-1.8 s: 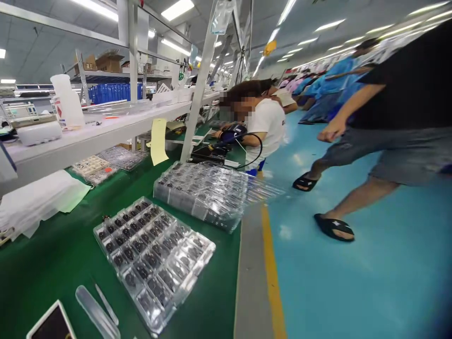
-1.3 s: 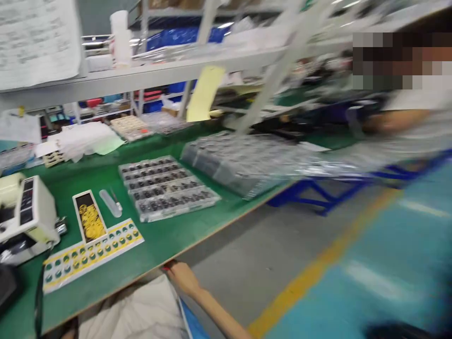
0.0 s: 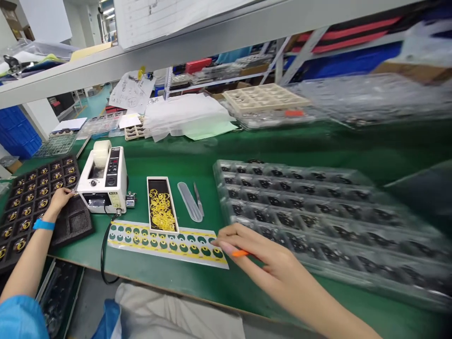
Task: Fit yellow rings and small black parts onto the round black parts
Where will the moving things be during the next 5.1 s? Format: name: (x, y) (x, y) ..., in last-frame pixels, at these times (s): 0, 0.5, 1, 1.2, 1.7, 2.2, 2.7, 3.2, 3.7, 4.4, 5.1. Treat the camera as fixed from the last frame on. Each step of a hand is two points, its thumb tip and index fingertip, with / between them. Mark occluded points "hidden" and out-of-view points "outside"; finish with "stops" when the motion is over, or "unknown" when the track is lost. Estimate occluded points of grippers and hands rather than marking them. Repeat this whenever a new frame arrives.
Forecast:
orange plastic pry stick: (241, 253) (265, 202) (207, 209) (204, 219) (209, 221) (191, 228) (219, 217) (215, 216) (184, 222) (198, 217) (253, 172)
round black housing: (73, 193) (149, 206) (164, 196) (164, 199) (169, 204) (167, 207) (169, 211) (163, 212) (169, 213) (160, 205) (158, 203)
yellow ring: hidden (147, 207) (163, 199) (163, 203) (168, 208) (165, 211) (168, 215) (162, 216) (167, 217) (173, 217) (243, 175)
left hand: (74, 185)/(72, 191) (148, 201)/(140, 203) (165, 197)/(163, 187) (163, 199)/(161, 187) (171, 203)/(169, 196) (168, 204)/(169, 199) (174, 210)/(174, 205) (173, 212)/(168, 209) (168, 226)/(175, 205) (164, 211)/(164, 197) (159, 200)/(157, 198)
right hand: (221, 244)/(219, 260) (262, 190)/(215, 197) (189, 205)/(181, 209) (190, 217)/(177, 215) (190, 214)/(182, 208) (183, 222)/(173, 218) (202, 211)/(190, 204) (202, 207)/(188, 206) (179, 210)/(173, 213) (183, 211)/(186, 218) (256, 175)/(244, 175)

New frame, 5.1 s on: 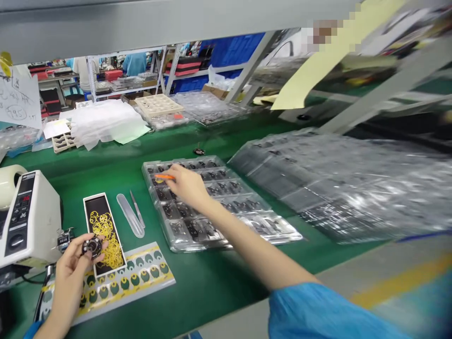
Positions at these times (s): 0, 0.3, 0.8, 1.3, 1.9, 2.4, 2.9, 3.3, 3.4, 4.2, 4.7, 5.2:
orange plastic pry stick: (165, 177) (162, 164) (167, 175) (139, 199) (164, 228) (209, 233) (127, 233) (128, 233) (128, 234) (121, 238) (122, 237) (116, 242)
round black housing: (93, 247) (93, 245) (92, 245) (76, 239) (82, 241) (94, 242) (102, 246) (106, 247) (107, 247) (108, 250) (110, 250) (106, 252)
small black cover part: hidden hidden hidden hidden hidden (194, 232) (106, 245) (108, 247) (108, 248) (109, 250) (110, 250) hidden
left hand: (92, 245)/(92, 236) (95, 242)/(96, 234) (93, 243)/(95, 235) (76, 241)/(75, 229) (82, 241)/(79, 230) (94, 250)/(93, 230) (105, 254)/(106, 230) (109, 258)/(108, 233) (110, 258)/(109, 234) (112, 259)/(110, 237) (114, 261)/(111, 240) (111, 251)/(109, 242)
right hand: (168, 181)/(161, 180) (167, 163)/(161, 166) (166, 181)/(167, 183) (132, 204)/(133, 209) (165, 225)/(154, 224) (201, 235)/(196, 240) (110, 241)/(109, 248) (109, 245)/(115, 249) (109, 245)/(115, 251) (111, 245)/(115, 251) (112, 246)/(116, 253) (110, 245)/(112, 252)

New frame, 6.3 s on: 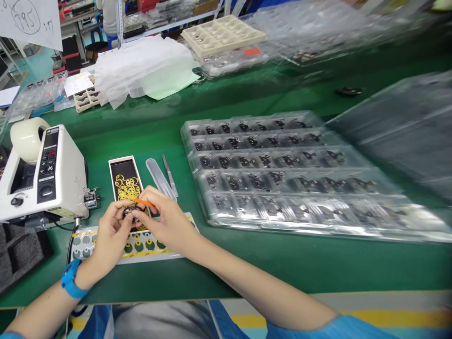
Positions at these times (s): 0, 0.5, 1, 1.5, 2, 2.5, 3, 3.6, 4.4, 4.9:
orange plastic pry stick: (148, 204) (152, 206) (146, 221) (160, 245) (161, 231) (160, 233) (170, 215) (154, 237) (159, 209) (164, 212)
round black housing: (132, 214) (131, 213) (134, 218) (129, 217) (132, 220) (131, 220) (127, 220) (124, 224) (126, 211) (134, 213)
left hand: (138, 213)/(133, 205) (139, 214)/(130, 214) (138, 222)/(135, 214) (139, 219)/(130, 207) (137, 221)/(136, 212) (135, 223)/(135, 215) (135, 215)/(128, 214) (130, 227)/(128, 223) (127, 213)/(135, 211) (91, 232)/(93, 219)
right hand: (136, 208)/(147, 215) (137, 211)/(151, 219) (143, 218)/(142, 223) (141, 231)/(128, 232) (141, 219)/(135, 218) (140, 222)/(135, 219) (147, 205)/(144, 210) (137, 223)/(146, 235) (134, 208)/(146, 230) (138, 212)/(150, 226)

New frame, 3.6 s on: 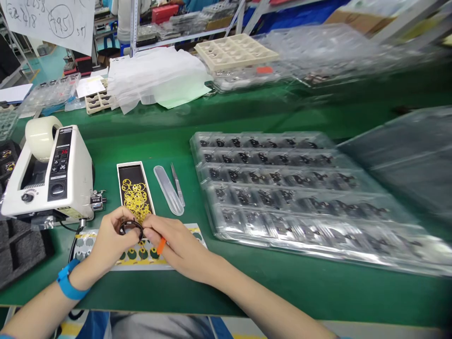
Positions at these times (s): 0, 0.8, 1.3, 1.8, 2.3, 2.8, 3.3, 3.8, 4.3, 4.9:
orange plastic pry stick: (162, 245) (169, 217) (175, 220) (169, 219) (162, 210) (165, 213) (165, 214) (168, 213) (161, 227) (160, 127)
round black housing: (131, 229) (131, 218) (116, 243) (139, 241) hidden hidden (157, 227) hidden hidden (155, 140)
left hand: (137, 232)/(136, 228) (135, 218)/(143, 216) (97, 234)/(99, 221) (39, 226)/(49, 236) (132, 225)/(121, 250) (143, 224)/(131, 248) (140, 224)/(130, 247) (126, 214)/(127, 218) (165, 262)/(161, 231) outside
right hand: (145, 228)/(153, 242) (144, 213)/(153, 236) (149, 217)/(157, 233) (151, 218)/(151, 228) (155, 218)/(150, 224) (160, 221)/(154, 229) (158, 221)/(155, 231) (160, 220)/(157, 230) (149, 236)/(131, 231) (158, 132)/(158, 141)

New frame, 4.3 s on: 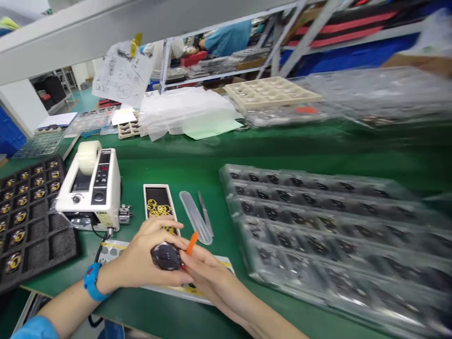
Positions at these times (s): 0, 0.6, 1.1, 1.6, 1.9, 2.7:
orange plastic pry stick: (191, 246) (193, 154) (219, 200) (231, 219) (220, 227) (195, 270)
round black housing: (167, 256) (189, 165) (195, 155) stops
round black housing: hidden (32, 202) (33, 194) (92, 206) (154, 219) (150, 220)
left hand: (194, 282)/(191, 249) (39, 202)/(39, 200) (45, 192)/(33, 196) unknown
right hand: (180, 250)/(159, 245) (191, 159)/(190, 167) (204, 197)/(200, 206) (230, 202)/(208, 223) (207, 222)/(195, 229) (184, 263)/(167, 260)

